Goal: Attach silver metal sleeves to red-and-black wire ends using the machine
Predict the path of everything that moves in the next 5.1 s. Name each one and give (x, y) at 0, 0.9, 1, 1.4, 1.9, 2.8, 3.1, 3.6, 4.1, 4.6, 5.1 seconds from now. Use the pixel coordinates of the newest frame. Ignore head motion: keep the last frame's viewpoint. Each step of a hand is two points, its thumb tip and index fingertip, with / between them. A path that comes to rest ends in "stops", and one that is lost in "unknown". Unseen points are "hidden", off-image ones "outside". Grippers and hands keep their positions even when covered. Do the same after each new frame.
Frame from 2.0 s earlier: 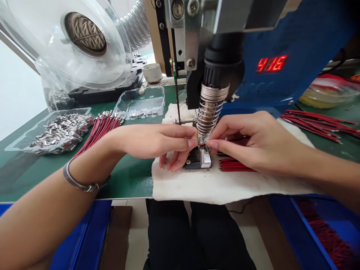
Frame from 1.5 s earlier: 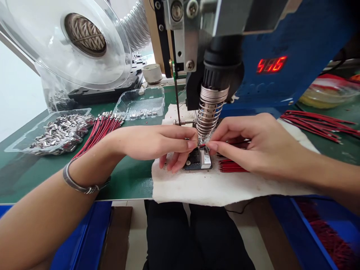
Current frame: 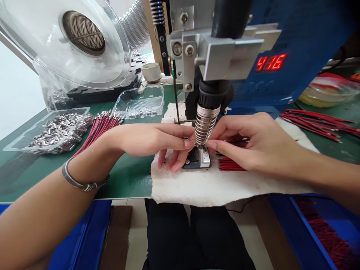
red-and-black wire: hidden (218, 143) (218, 143) (207, 144) (207, 145) (207, 145) (207, 145) (207, 146) (221, 159) (194, 209) (206, 229)
silver metal sleeve: hidden (198, 148) (198, 147) (196, 147) (197, 146) (197, 147) (197, 146) (197, 147) (207, 160) (169, 192) (165, 200)
left hand: (192, 150)/(181, 160) (201, 149)/(182, 167) (199, 155)/(179, 166) (191, 142)/(166, 139) (196, 145)/(170, 135) (189, 144)/(171, 135) (190, 144)/(169, 135) (192, 138)/(165, 132) (177, 204)/(182, 206) (211, 235)/(209, 264) (214, 236)/(220, 263)
right hand: (208, 144)/(212, 149) (212, 147)/(212, 152) (212, 147)/(211, 152) (213, 144)/(211, 152) (214, 145)/(211, 152) (215, 144)/(211, 148) (214, 145)/(212, 149) (214, 144)/(210, 149) (228, 161)/(231, 169) (193, 212)/(201, 232) (191, 227)/(197, 258)

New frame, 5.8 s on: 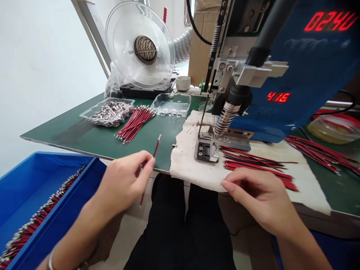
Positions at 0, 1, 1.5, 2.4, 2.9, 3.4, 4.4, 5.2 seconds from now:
silver metal sleeve: (174, 145) (174, 145) (174, 145) (175, 145) (185, 134) (199, 121) hidden (213, 143)
right hand: (223, 183)/(225, 192) (224, 175)/(223, 187) (224, 175)/(224, 187) (228, 175)/(225, 187) (241, 162)/(238, 167) (228, 147)/(230, 145) (226, 143)/(226, 148) (225, 144)/(222, 147)

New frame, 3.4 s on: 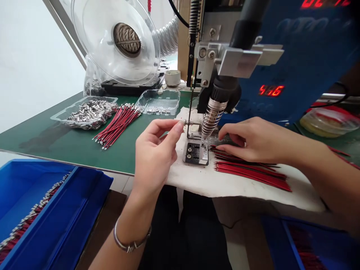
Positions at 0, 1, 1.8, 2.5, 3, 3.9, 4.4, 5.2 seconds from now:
red-and-black wire: (220, 146) (213, 146) (217, 145) (208, 144) (208, 143) (209, 145) (209, 145) (217, 147)
silver metal sleeve: (184, 122) hidden (202, 145) (202, 144) (201, 143) hidden hidden (200, 145)
left hand: (184, 123)/(178, 129) (199, 136)/(194, 140) (200, 139)/(197, 145) (200, 139)/(197, 145) (201, 140)/(198, 146) (202, 142)/(198, 146) (201, 141)/(197, 145) (199, 136)/(196, 144)
right hand: (218, 149)/(221, 146) (215, 145)/(216, 150) (214, 146)/(212, 149) (209, 145)/(211, 152) (209, 144)/(211, 152) (209, 145)/(211, 153) (210, 145)/(211, 152) (214, 146)/(212, 151)

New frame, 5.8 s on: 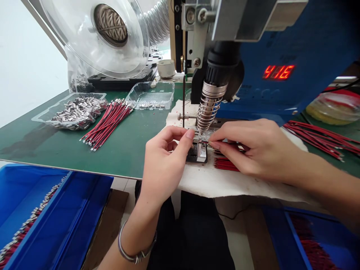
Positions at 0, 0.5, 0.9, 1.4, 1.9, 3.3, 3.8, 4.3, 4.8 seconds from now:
red-and-black wire: (217, 143) (210, 142) (210, 142) (209, 143) (208, 144) (213, 143) (215, 142) (217, 136) (215, 137)
silver metal sleeve: (197, 142) (197, 141) (197, 142) (197, 142) (198, 142) (199, 142) (201, 141) (204, 136) (202, 137)
left hand: (195, 129)/(192, 141) (190, 126)/(190, 146) (190, 126)/(190, 146) (192, 126)/(191, 148) (194, 129)/(193, 153) (148, 159)/(151, 169) (57, 133)/(52, 123) (63, 122)/(59, 118) (100, 145)/(93, 144)
right hand: (215, 142)/(213, 149) (215, 142)/(212, 148) (215, 142)/(212, 150) (216, 144)/(213, 149) (214, 147)/(212, 151) (214, 144)/(211, 148) (215, 143)/(213, 146) (215, 137)/(213, 139) (214, 139)/(211, 141)

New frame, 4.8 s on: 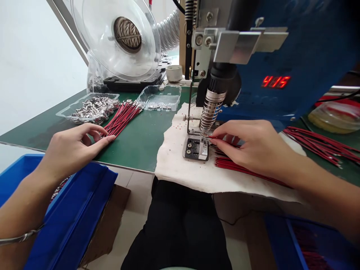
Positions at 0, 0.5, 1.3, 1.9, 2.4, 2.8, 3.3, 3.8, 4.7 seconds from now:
red-and-black wire: (217, 137) (216, 138) (212, 142) (214, 144) (215, 147) (216, 145) (215, 146) (217, 147) (217, 148)
silver metal sleeve: (205, 137) (204, 137) (203, 141) (206, 141) (208, 144) (208, 142) (207, 142) (207, 144) (206, 146)
left hand: (113, 140)/(106, 139) (111, 139)/(103, 141) (111, 138)/(104, 146) (112, 137)/(105, 145) (111, 137)/(107, 140) (109, 138)/(105, 142) (113, 139)/(105, 144) (112, 137)/(104, 145) (115, 136)/(110, 143)
right hand: (215, 139)/(212, 141) (214, 140)/(212, 143) (213, 145)/(211, 148) (216, 147)/(211, 148) (215, 151)/(213, 149) (216, 148)/(216, 150) (216, 149)/(214, 151) (215, 150)/(217, 155) (214, 151)/(215, 156)

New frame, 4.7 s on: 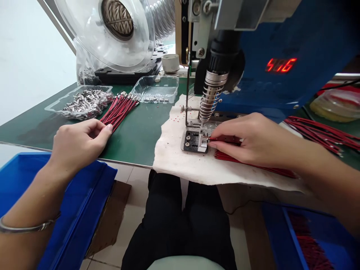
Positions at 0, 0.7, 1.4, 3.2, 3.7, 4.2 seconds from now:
red-and-black wire: (217, 139) (216, 139) (217, 138) hidden (242, 117) (216, 123)
silver metal sleeve: (205, 138) (206, 139) (205, 137) hidden (246, 98) (190, 123)

